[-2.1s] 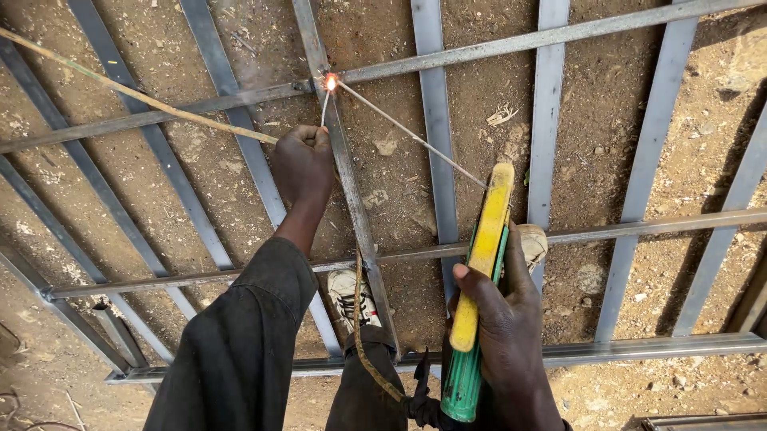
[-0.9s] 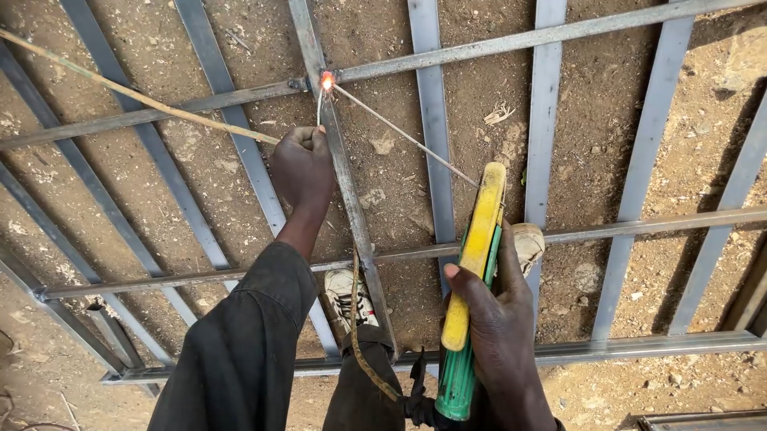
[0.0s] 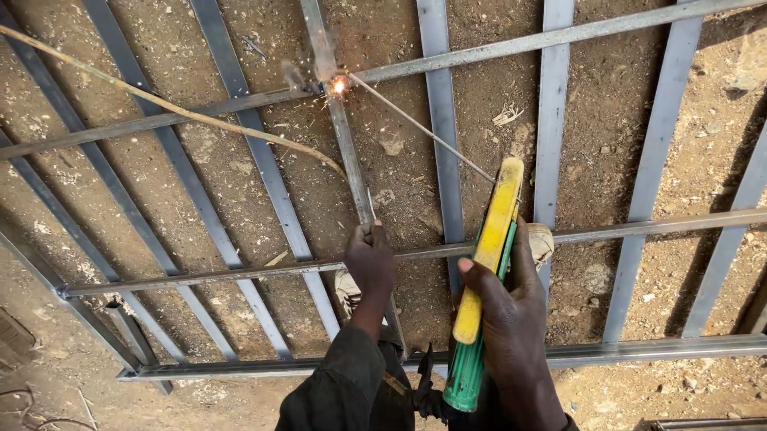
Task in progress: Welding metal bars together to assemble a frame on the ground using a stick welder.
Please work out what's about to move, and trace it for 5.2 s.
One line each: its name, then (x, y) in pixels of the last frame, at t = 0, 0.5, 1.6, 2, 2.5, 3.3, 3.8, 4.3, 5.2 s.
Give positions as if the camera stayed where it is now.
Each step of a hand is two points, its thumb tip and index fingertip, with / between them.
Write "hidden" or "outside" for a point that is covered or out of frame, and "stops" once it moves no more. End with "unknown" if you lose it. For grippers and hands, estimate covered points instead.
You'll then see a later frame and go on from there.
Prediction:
yellow and green electrode holder with electrode: (484, 281) (486, 288) outside outside outside outside outside outside outside
short metal filler rod: (372, 207) (391, 264) (505, 360) (437, 367) (372, 375) (371, 287) (370, 298) (389, 278) (386, 275)
tan welding cable: (300, 148) (300, 148) (401, 327) (366, 360) (365, 273) stops
left hand: (376, 223)/(384, 236) (395, 279)/(400, 286) (507, 377)/(509, 402) outside (375, 394)/(382, 396) (369, 307)/(374, 314) (368, 318)/(377, 323) (398, 305)/(388, 289) (388, 293)/(390, 285)
right hand: (462, 265)/(515, 211) (461, 268)/(510, 224) (718, 405)/(722, 411) outside outside/(517, 414) outside/(506, 417) outside/(505, 419) outside/(513, 413) outside/(515, 393)

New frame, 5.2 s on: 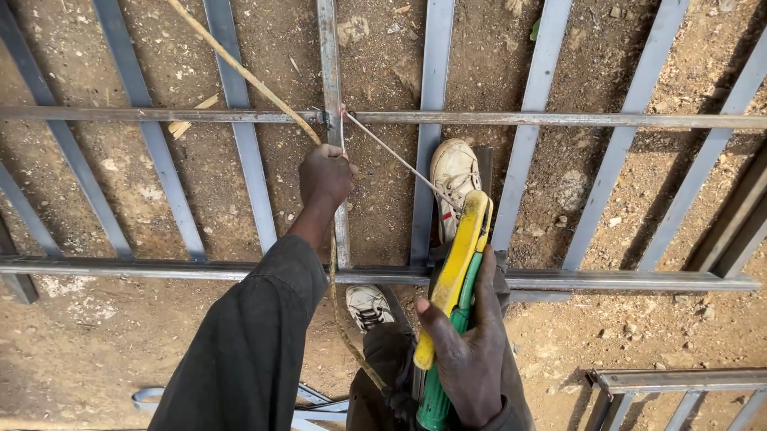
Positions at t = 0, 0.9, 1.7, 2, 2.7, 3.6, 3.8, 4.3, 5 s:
left hand: (342, 158)/(346, 153) (344, 163)/(348, 158) (345, 163)/(347, 157) (347, 161)/(346, 155) (346, 159)/(351, 159) (345, 163)/(350, 163) (347, 160)/(352, 169) (345, 162)/(352, 171) (357, 165)/(356, 166)

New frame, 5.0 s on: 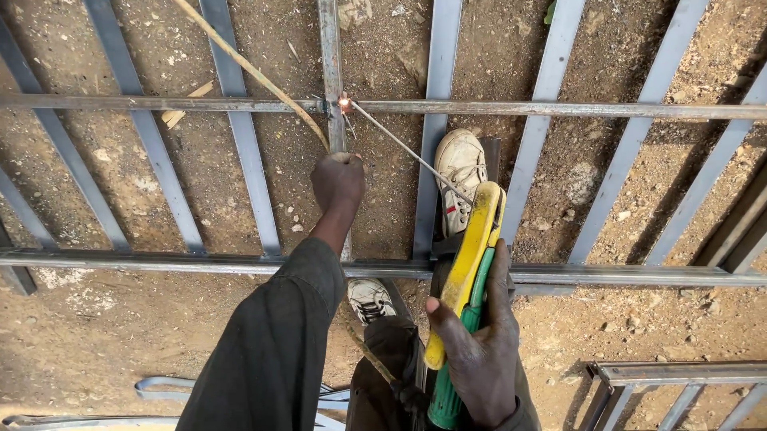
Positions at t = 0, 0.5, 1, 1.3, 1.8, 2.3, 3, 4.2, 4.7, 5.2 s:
yellow and green electrode holder with electrode: (465, 297) (474, 292) (467, 285) (465, 284) (471, 284) stops
short metal filler rod: (351, 129) (348, 129) (366, 136) (361, 145) (347, 132) stops
left hand: (358, 158)/(357, 159) (364, 142)/(367, 139) (384, 151)/(383, 152) (371, 162)/(379, 166) (355, 156)/(358, 155) (348, 151)/(353, 149) (346, 149)/(347, 146) stops

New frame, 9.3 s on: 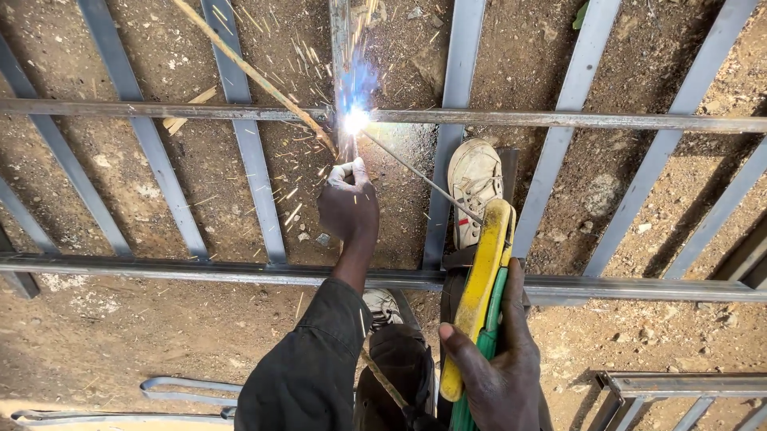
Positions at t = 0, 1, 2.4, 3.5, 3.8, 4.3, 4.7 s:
short metal filler rod: (355, 145) (367, 286) (375, 260) (377, 259) (378, 260) stops
left hand: (357, 163)/(358, 171) (377, 304)/(396, 307) (382, 279)/(406, 290) (386, 279)/(408, 288) stops

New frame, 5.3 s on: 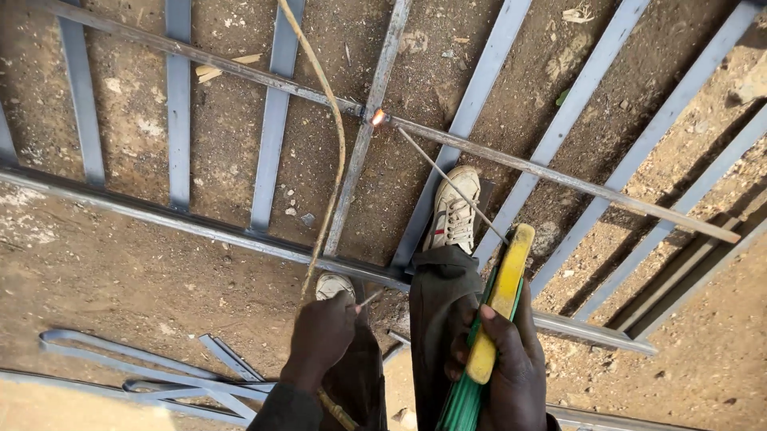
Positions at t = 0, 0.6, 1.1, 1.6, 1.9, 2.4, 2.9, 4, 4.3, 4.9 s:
yellow and green electrode holder with electrode: (493, 328) outside outside (536, 364) (470, 349) (421, 346) (425, 337) (428, 334) (452, 320) (447, 311)
short metal filler rod: (369, 299) (324, 384) (272, 428) (312, 395) (299, 395) (283, 379) (284, 363) (283, 360) (280, 360) (283, 352)
tan welding cable: (338, 174) (312, 305) (292, 414) (325, 382) (313, 377) (303, 364) (308, 350) (304, 348) stops
left hand: (354, 306)/(349, 317) (316, 409)/(329, 428) outside (329, 404)/(346, 401) (318, 404)/(335, 398) (300, 392)/(318, 393) (303, 377)/(316, 373) (300, 375)/(317, 372) (296, 374)/(313, 371) (299, 366)/(319, 369)
right hand: (486, 312)/(516, 270) outside/(581, 418) outside (504, 384)/(541, 295) (455, 382)/(469, 300) (410, 380)/(421, 304) (413, 368)/(419, 291) (413, 359)/(422, 286) (431, 326)/(434, 265) (427, 319)/(432, 258)

